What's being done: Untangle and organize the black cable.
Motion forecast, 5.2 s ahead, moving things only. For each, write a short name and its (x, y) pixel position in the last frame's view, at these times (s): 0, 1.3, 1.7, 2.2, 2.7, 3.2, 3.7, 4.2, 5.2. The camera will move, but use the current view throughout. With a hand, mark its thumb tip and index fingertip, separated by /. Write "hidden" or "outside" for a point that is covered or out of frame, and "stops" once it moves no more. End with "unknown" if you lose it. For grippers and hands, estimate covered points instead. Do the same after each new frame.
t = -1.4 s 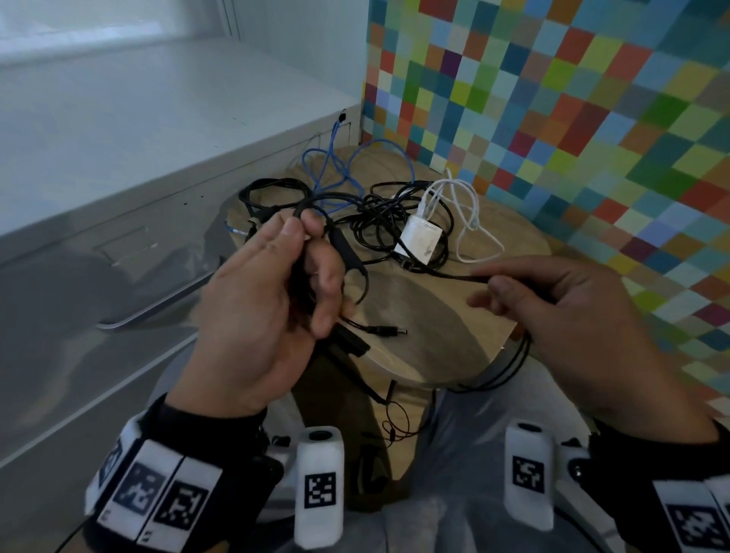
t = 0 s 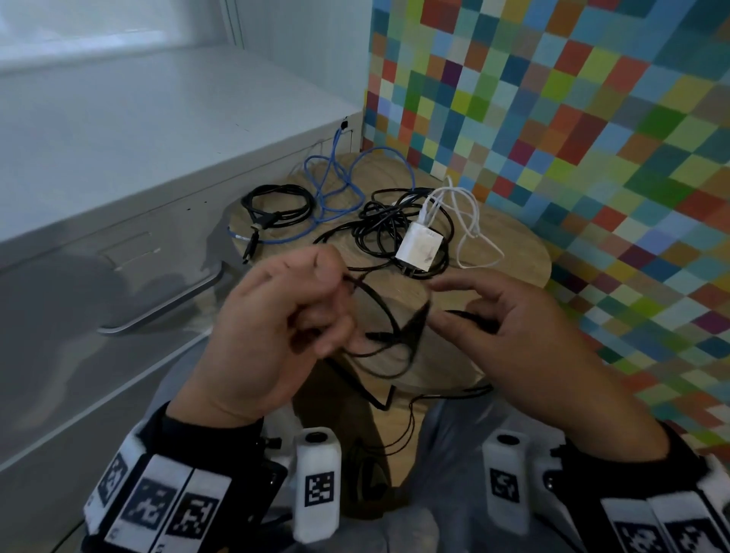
black cable with inline switch: (394, 331) (422, 284) (413, 292) (421, 300) (375, 279) (398, 251) (377, 271) (374, 277) (422, 277)
left hand: (349, 280)/(335, 301) (291, 218)/(356, 248) (379, 276)/(391, 319) (355, 313)/(367, 346) (269, 211)/(282, 245) (292, 221)/(300, 253) (273, 213)/(285, 246) (278, 215)/(293, 248) (368, 269)/(374, 300)
right hand: (432, 316)/(425, 295) (452, 362)/(438, 336) (417, 315)/(406, 262) (502, 277)/(476, 265) (392, 410)/(373, 375) (421, 360)/(397, 339) (388, 380)/(392, 380) (385, 410)/(373, 364) (437, 305)/(440, 294)

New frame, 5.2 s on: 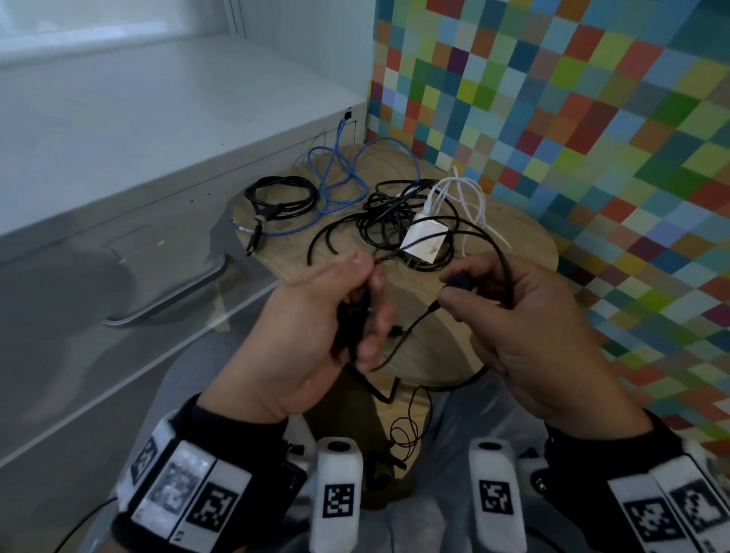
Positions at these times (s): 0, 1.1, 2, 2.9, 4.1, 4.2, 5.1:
black cable with inline switch: (428, 268) (421, 270) (435, 272) (441, 274) (405, 337) (413, 349) (396, 326)
left hand: (372, 259)/(379, 291) (377, 244)/(441, 334) (381, 307)/(414, 311) (361, 271)/(391, 313) (403, 295)/(427, 314) (410, 299)/(429, 321) (342, 232)/(363, 269)
right hand: (442, 296)/(445, 285) (422, 295)/(424, 283) (508, 259)/(491, 269) (536, 270)/(520, 255) (379, 384)/(368, 389) (390, 369)/(382, 375) (412, 348)/(411, 356)

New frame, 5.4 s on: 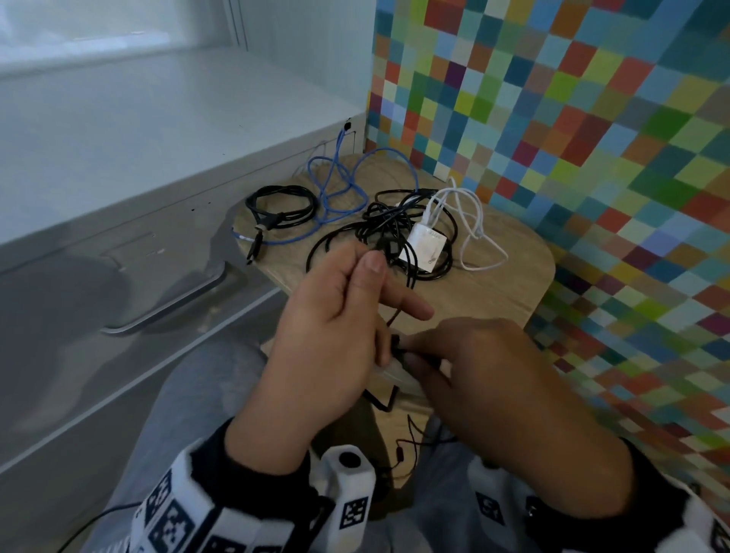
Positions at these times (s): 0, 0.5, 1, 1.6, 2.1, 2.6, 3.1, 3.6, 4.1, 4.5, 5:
black cable with inline switch: (395, 322) (401, 316) (399, 332) (410, 365) (398, 332) (383, 326) (390, 320) (402, 312) (402, 309) (391, 285) (393, 324)
left hand: (374, 253)/(383, 296) (368, 259)/(377, 297) (367, 256)/(386, 293) (417, 307)/(403, 340) (370, 270)/(360, 318) (361, 259)/(351, 310) (357, 251)/(343, 306) (363, 254)/(367, 296) (358, 255)/(364, 297) (308, 231)/(311, 269) (378, 261)/(381, 303)
right hand: (404, 351)/(387, 354) (441, 330)/(437, 332) (416, 348)/(407, 336) (405, 383)/(411, 372) (444, 306)/(447, 352) (423, 300)/(423, 330) (435, 300)/(436, 347) (449, 279)/(452, 326) (440, 293)/(412, 289) (492, 306)/(474, 285) (416, 363)/(399, 363)

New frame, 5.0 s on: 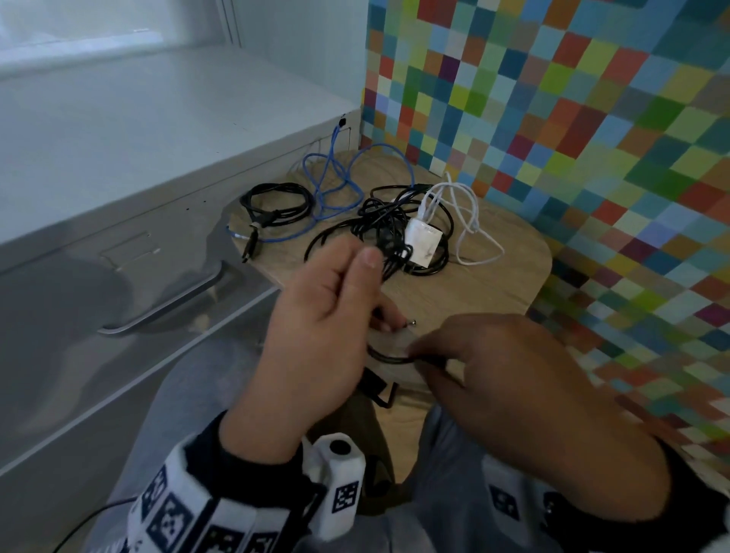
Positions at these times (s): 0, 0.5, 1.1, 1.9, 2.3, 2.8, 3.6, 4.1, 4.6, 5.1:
black cable with inline switch: (388, 319) (419, 348) (418, 349) (397, 322) (399, 321) (403, 325) (400, 333) (411, 329) (398, 303) (392, 308)
left hand: (371, 256)/(374, 299) (415, 314)/(406, 361) (384, 277)/(366, 326) (360, 255)/(356, 299) (362, 257)/(360, 302) (372, 260)/(371, 305) (372, 266)/(373, 308) (372, 266)/(375, 307) (346, 247)/(349, 294) (343, 241)/(347, 286)
right hand: (411, 359)/(395, 358) (434, 349)/(432, 340) (436, 279)/(424, 268) (404, 309)/(383, 301) (400, 313)/(382, 295) (406, 299)/(386, 289) (407, 346)/(420, 321) (461, 272)/(440, 256) (493, 299)/(450, 299) (461, 292)/(454, 270)

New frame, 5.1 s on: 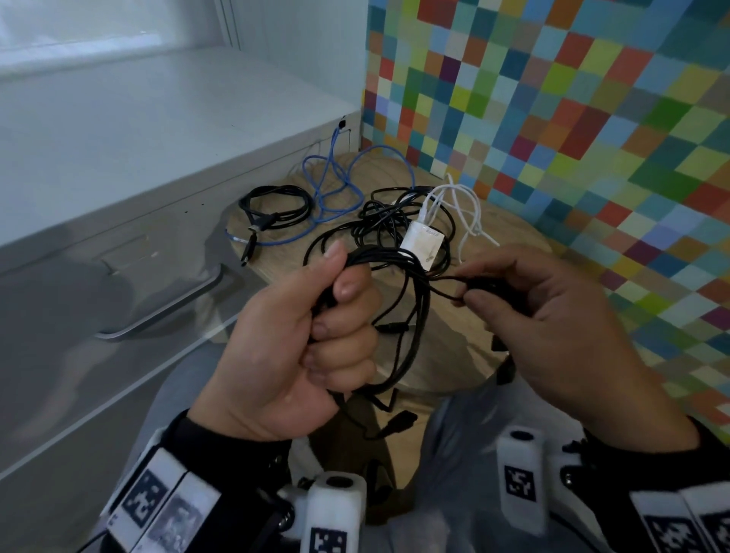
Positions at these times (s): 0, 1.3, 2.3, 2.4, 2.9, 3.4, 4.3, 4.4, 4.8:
black cable with inline switch: (394, 314) (394, 316) (395, 327) (394, 328) (397, 322) (404, 309) (366, 273) stops
left hand: (344, 245)/(348, 292) (353, 255)/(360, 297) (363, 264)/(377, 304) (366, 267)/(380, 306) (357, 261)/(370, 300) (350, 251)/(373, 296) (282, 227)/(306, 262) (277, 225)/(302, 259) (290, 225)/(308, 258)
right hand: (464, 296)/(457, 275) (404, 299)/(383, 292) (413, 346)/(403, 291) (416, 353)/(404, 309) (399, 351)/(389, 288) (418, 328)/(398, 295) (499, 298)/(466, 278) (486, 300)/(471, 287) (425, 303)/(409, 281)

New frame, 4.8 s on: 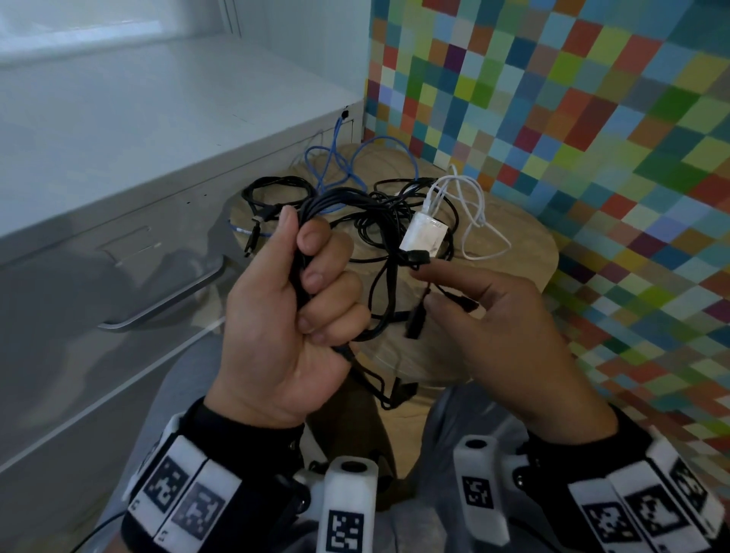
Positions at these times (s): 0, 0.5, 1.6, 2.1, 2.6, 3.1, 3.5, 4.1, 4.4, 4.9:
black cable with inline switch: (367, 265) (382, 265) (399, 280) (407, 283) (407, 284) (409, 280) (375, 271) (379, 271) (386, 273) (416, 284)
left hand: (296, 214)/(314, 246) (315, 225)/(343, 262) (336, 243)/(368, 276) (344, 245)/(374, 281) (340, 237)/(376, 280) (364, 236)/(383, 294) (320, 223)/(339, 261) (297, 218)/(331, 250) (313, 222)/(344, 255) (361, 239)/(388, 279)
right hand: (429, 293)/(414, 271) (413, 285)/(385, 270) (435, 294)/(422, 276) (433, 272)/(447, 290) (422, 300)/(423, 272) (416, 294)/(418, 266) (418, 316)/(426, 319) (382, 341)/(396, 320) (405, 333)/(402, 268) (404, 318)/(408, 300)

